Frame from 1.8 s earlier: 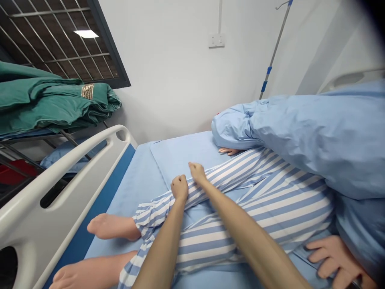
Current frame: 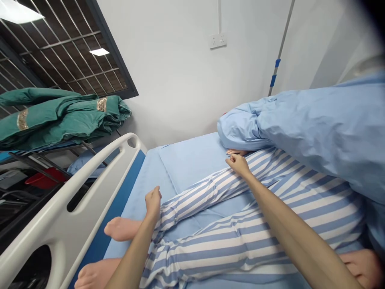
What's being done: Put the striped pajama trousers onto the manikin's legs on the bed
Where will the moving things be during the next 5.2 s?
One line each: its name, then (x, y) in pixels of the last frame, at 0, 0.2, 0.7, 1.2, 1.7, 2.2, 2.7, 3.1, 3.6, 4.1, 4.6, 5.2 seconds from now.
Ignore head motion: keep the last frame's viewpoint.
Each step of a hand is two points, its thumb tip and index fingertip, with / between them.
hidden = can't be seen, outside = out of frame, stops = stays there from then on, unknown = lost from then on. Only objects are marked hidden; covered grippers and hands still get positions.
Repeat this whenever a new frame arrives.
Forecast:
blue and white striped pajama trousers: (262, 217) (249, 218) (250, 217) (255, 213) (256, 214) (252, 212) (253, 214) (249, 212) (251, 214) (246, 213) (250, 214) (255, 214)
left hand: (158, 188)/(158, 198) (163, 195)/(165, 205) (159, 196)/(165, 200) (164, 189)/(172, 193) (168, 191)/(173, 197) (193, 184)/(193, 191) (193, 185)/(192, 191) (208, 172)/(210, 179) (212, 176)/(212, 181) (219, 170)/(219, 175) (220, 171)/(220, 176) (169, 231)/(168, 239)
right hand: (227, 160)/(233, 163) (227, 160)/(233, 163) (160, 191)/(164, 199) (172, 181)/(171, 191) (190, 174)/(195, 184) (196, 173)/(195, 181) (210, 167)/(211, 175) (213, 166)/(213, 172) (226, 160)/(229, 166) (228, 160)/(230, 167) (238, 152)/(236, 159) (231, 165)/(233, 170)

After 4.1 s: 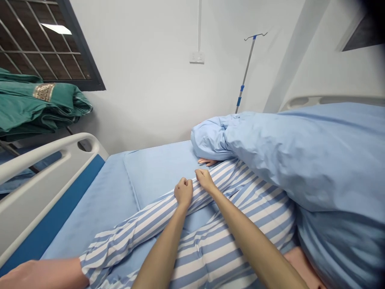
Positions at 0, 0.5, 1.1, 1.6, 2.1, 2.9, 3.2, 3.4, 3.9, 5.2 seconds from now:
blue and white striped pajama trousers: (211, 229) (215, 229) (218, 228) (220, 242) (208, 241) (211, 231) (212, 232) (213, 230) (207, 228) (207, 229)
left hand: (188, 182)/(187, 187) (189, 183)/(188, 188) (117, 268)/(113, 280) (96, 278)/outside (94, 225)/(100, 233) (128, 206)/(127, 217) (137, 208)/(134, 218) (138, 208)/(133, 219) (164, 187)/(166, 196) (186, 181)/(186, 190)
right hand: (197, 171)/(199, 179) (207, 163)/(206, 170) (200, 176)/(201, 181) (136, 228)/(142, 236) (103, 225)/(106, 238) (133, 201)/(138, 210) (141, 193)/(146, 202) (158, 187)/(163, 195) (167, 183)/(169, 192) (193, 165)/(196, 174)

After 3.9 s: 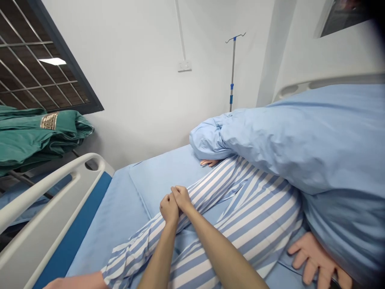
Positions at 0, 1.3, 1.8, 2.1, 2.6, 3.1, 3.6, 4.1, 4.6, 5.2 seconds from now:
blue and white striped pajama trousers: (217, 225) (216, 226) (214, 229) (214, 225) (223, 222) (217, 230) (216, 244) (194, 272) (211, 268) (219, 253)
left hand: (171, 192)/(173, 199) (190, 183)/(192, 191) (192, 175)/(192, 183) (196, 175)/(200, 183) (194, 180)/(198, 188) (118, 241)/(121, 252) outside outside outside outside
right hand: (173, 187)/(176, 195) (195, 166)/(199, 174) (202, 166)/(205, 174) (201, 167)/(205, 174) (208, 164)/(208, 170) (200, 189)/(206, 195) outside outside outside (152, 284)/outside

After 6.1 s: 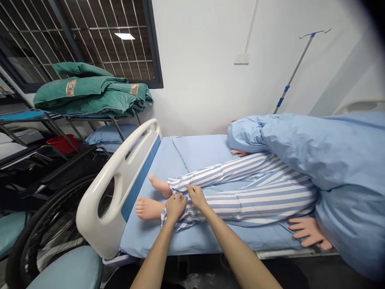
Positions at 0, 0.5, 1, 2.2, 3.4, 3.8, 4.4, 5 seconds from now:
blue and white striped pajama trousers: (247, 191) (243, 191) (238, 191) (234, 192) (227, 193) (230, 192) (234, 193) (234, 191)
left hand: (183, 198)/(183, 202) (189, 189)/(189, 196) (191, 190)/(190, 195) (214, 191)/(217, 191) (238, 192)/(241, 195) (238, 193)/(242, 196) (253, 195)/(256, 196) (249, 194)/(253, 196)
right hand: (189, 185)/(192, 196) (193, 185)/(194, 194) (210, 185)/(212, 193) (230, 184)/(234, 194) (243, 184)/(244, 193) (260, 181)/(261, 191) (261, 183)/(263, 193) (277, 179)/(281, 189)

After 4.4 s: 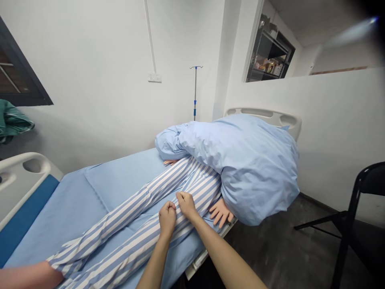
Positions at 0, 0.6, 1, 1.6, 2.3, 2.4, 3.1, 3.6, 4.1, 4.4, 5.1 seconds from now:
blue and white striped pajama trousers: (153, 218) (154, 215) (166, 209) (166, 208) (165, 209) (164, 209) (161, 210) stops
left hand: (173, 209)/(175, 209) (170, 210)/(173, 210) (153, 234)/(156, 231) (65, 278)/(70, 282) (67, 279)/(75, 278) (67, 281)/(76, 278) (69, 270)/(73, 273) (72, 272)/(77, 276) (60, 274)/(62, 279) (68, 273)/(69, 280) (73, 274)/(76, 280)
right hand: (178, 191)/(182, 200) (190, 182)/(195, 189) (189, 185)/(194, 192) (188, 188)/(195, 193) (96, 257)/(104, 262) (77, 269)/(85, 275) (86, 257)/(92, 262) (77, 264)/(84, 270) (83, 260)/(90, 266) (84, 259)/(92, 263) (96, 252)/(105, 256)

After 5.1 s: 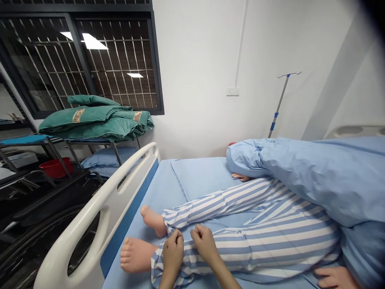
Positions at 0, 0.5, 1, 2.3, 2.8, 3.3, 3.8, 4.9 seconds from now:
blue and white striped pajama trousers: (251, 226) (250, 226) (247, 226) (249, 224) (246, 222) (245, 224) (243, 226) (248, 224)
left hand: (180, 237)/(181, 243) (194, 232)/(199, 236) (196, 231)/(197, 238) (225, 223)/(227, 230) (228, 227)/(230, 234) (242, 225)/(246, 232) (244, 229)/(247, 236) (253, 227)/(259, 233)
right hand: (194, 230)/(200, 239) (197, 225)/(202, 235) (211, 223)/(218, 232) (229, 217)/(234, 228) (241, 218)/(248, 229) (247, 217)/(252, 229) (258, 218)/(266, 228) (279, 212)/(288, 224)

